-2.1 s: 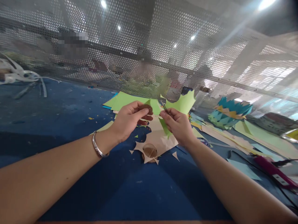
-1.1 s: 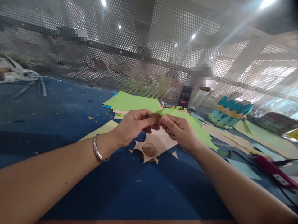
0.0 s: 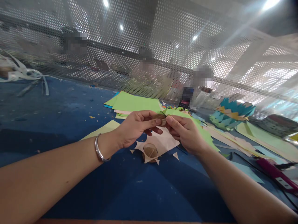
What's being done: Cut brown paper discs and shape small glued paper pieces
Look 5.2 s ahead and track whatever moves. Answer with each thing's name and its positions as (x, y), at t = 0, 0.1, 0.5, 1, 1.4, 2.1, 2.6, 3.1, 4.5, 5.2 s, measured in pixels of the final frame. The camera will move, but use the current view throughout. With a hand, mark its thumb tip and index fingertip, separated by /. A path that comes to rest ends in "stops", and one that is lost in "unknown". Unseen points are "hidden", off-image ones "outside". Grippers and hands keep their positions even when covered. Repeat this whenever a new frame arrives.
peach paper sheet with cut-outs: (161, 140) (161, 140) (161, 140) (161, 140) (161, 140) (161, 140) (161, 140) (161, 140) (162, 132) (162, 135)
brown cardboard disc: (159, 118) (159, 118) (160, 118) (158, 119) (157, 119) (155, 122) (156, 124) (146, 132) hidden hidden
brown cardboard disc: (150, 151) (150, 151) (150, 151) (150, 151) (150, 151) (150, 151) (150, 151) (150, 151) (154, 140) (155, 140)
left hand: (165, 121)/(164, 122) (165, 121)/(164, 122) (164, 119)/(162, 122) (161, 120)/(161, 122) (160, 121)/(162, 122) (157, 124)/(158, 125) (158, 125)/(159, 126) (151, 138)/(151, 135) (148, 139)/(149, 141) (151, 142)/(150, 141)
right hand: (167, 116)/(167, 129) (167, 116)/(167, 130) (166, 118)/(171, 131) (166, 118)/(170, 132) (165, 120)/(171, 133) (162, 121)/(171, 134) (162, 122)/(172, 134) (160, 125)/(173, 133) (158, 131)/(171, 136) (158, 130)/(170, 136)

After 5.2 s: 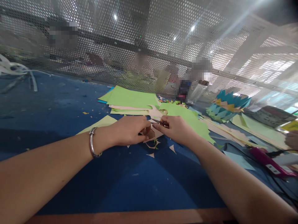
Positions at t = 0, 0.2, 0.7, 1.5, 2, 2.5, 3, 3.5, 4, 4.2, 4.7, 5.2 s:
small dark red thread snips: (163, 124) (163, 123) (166, 121) (166, 121) (166, 125) (163, 129) (163, 129) (163, 134) (164, 141) stops
peach paper sheet with cut-outs: (156, 128) (157, 129) (152, 116) (152, 114) (154, 115) (152, 112) stops
brown cardboard disc: (150, 134) (150, 133) (149, 131) (150, 126) (148, 125) (147, 124) (146, 123) (146, 123) hidden hidden hidden hidden
small peach paper circle: hidden hidden hidden (150, 134) (149, 134) (148, 133) (152, 111) (145, 109) (147, 119) (150, 120) stops
left hand: (147, 137)/(145, 135) (150, 134)/(147, 132) (143, 129)/(147, 132) (149, 136)/(147, 137) (149, 132)/(146, 133) (148, 136)/(148, 131) (148, 112)/(147, 112) (149, 110)/(144, 110) (154, 121)/(150, 120) (155, 119)/(152, 124) (159, 123)/(155, 127) (156, 123)/(155, 127)
right hand: (154, 124)/(165, 129) (154, 124)/(165, 129) (156, 121)/(167, 127) (156, 121)/(166, 126) (156, 125)/(166, 131) (156, 131)/(164, 134) (155, 132)/(164, 134) (152, 134)/(161, 137) (155, 124)/(153, 126) (156, 123)/(156, 124) (157, 124)/(159, 124) (156, 123)/(158, 123)

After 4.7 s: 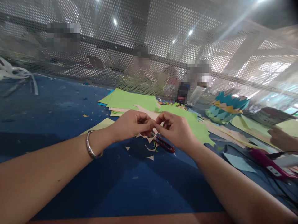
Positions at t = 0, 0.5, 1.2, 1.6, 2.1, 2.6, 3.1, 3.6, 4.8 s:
left hand: (158, 126)/(154, 130) (155, 125)/(155, 129) (153, 126)/(146, 132) (153, 125)/(143, 128) (149, 126)/(146, 128) (154, 127)/(153, 125) (153, 130)/(148, 128) (152, 118)/(146, 118) (153, 123)/(153, 127)
right hand: (156, 126)/(158, 127) (155, 126)/(158, 126) (155, 126)/(156, 127) (156, 127)/(159, 130) (156, 128)/(163, 131) (156, 131)/(163, 133) (160, 130)/(161, 131) (154, 127)/(152, 127) (157, 127)/(158, 125)

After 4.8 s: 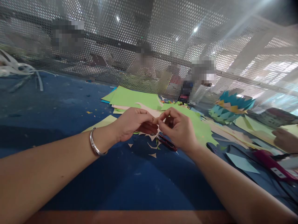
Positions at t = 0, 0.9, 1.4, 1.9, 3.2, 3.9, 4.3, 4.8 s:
small green paper circle: (135, 132) (135, 132) (135, 132) (135, 132) (135, 132) (135, 132) (138, 129) (147, 120)
small peach paper circle: (156, 120) (156, 119) (156, 118) (156, 119) (157, 119) (149, 144) stops
left hand: (157, 121)/(157, 124) (165, 121)/(156, 123) (165, 121)/(155, 123) (164, 122)/(155, 123) (160, 121)/(154, 130) (133, 124)/(135, 122) (137, 130)/(136, 127) (150, 125)/(146, 116)
right hand: (160, 124)/(161, 123) (158, 120)/(160, 115) (158, 120)/(159, 119) (158, 120)/(158, 120) (160, 120)/(159, 121) (154, 141)/(154, 143) (155, 137)/(156, 138) (158, 131)/(158, 131)

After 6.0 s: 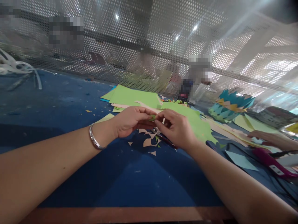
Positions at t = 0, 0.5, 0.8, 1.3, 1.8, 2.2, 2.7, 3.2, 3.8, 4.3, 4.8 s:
left hand: (157, 118)/(158, 116) (160, 122)/(161, 114) (159, 120)/(157, 107) (158, 120)/(156, 110) (156, 120)/(155, 120) (156, 120)/(153, 123) (158, 117)/(154, 121) (153, 123)/(150, 123) (155, 122)/(153, 122) (156, 121)/(155, 116) (154, 116)/(150, 116)
right hand: (158, 122)/(157, 123) (159, 120)/(159, 120) (158, 119)/(159, 120) (158, 119)/(158, 120) (157, 118)/(159, 121) (156, 119)/(158, 122) (157, 120)/(158, 121) (159, 123)/(161, 126) (160, 121)/(161, 124) (159, 124)/(164, 127) (159, 122)/(157, 121)

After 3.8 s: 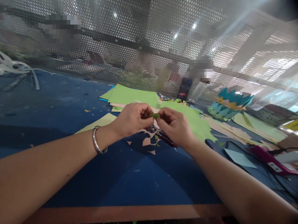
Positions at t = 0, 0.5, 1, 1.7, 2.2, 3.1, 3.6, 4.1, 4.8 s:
small green paper circle: (156, 116) (155, 119) (150, 113) (153, 113) (153, 115) (155, 113) (155, 114) (158, 112) (157, 112)
left hand: (154, 121)/(152, 121) (155, 121)/(154, 115) (153, 115)/(149, 116) (157, 114)/(154, 111) (155, 112)/(153, 115) (158, 112)/(154, 112) (159, 112)/(156, 114) (165, 116)/(158, 114) (162, 114)/(158, 113)
right hand: (159, 120)/(160, 123) (158, 124)/(163, 126) (158, 121)/(156, 121) (156, 119)/(156, 121) (155, 120)/(154, 121) (159, 114)/(160, 117) (158, 116)/(159, 117) (159, 115)/(161, 117) (159, 115)/(159, 113)

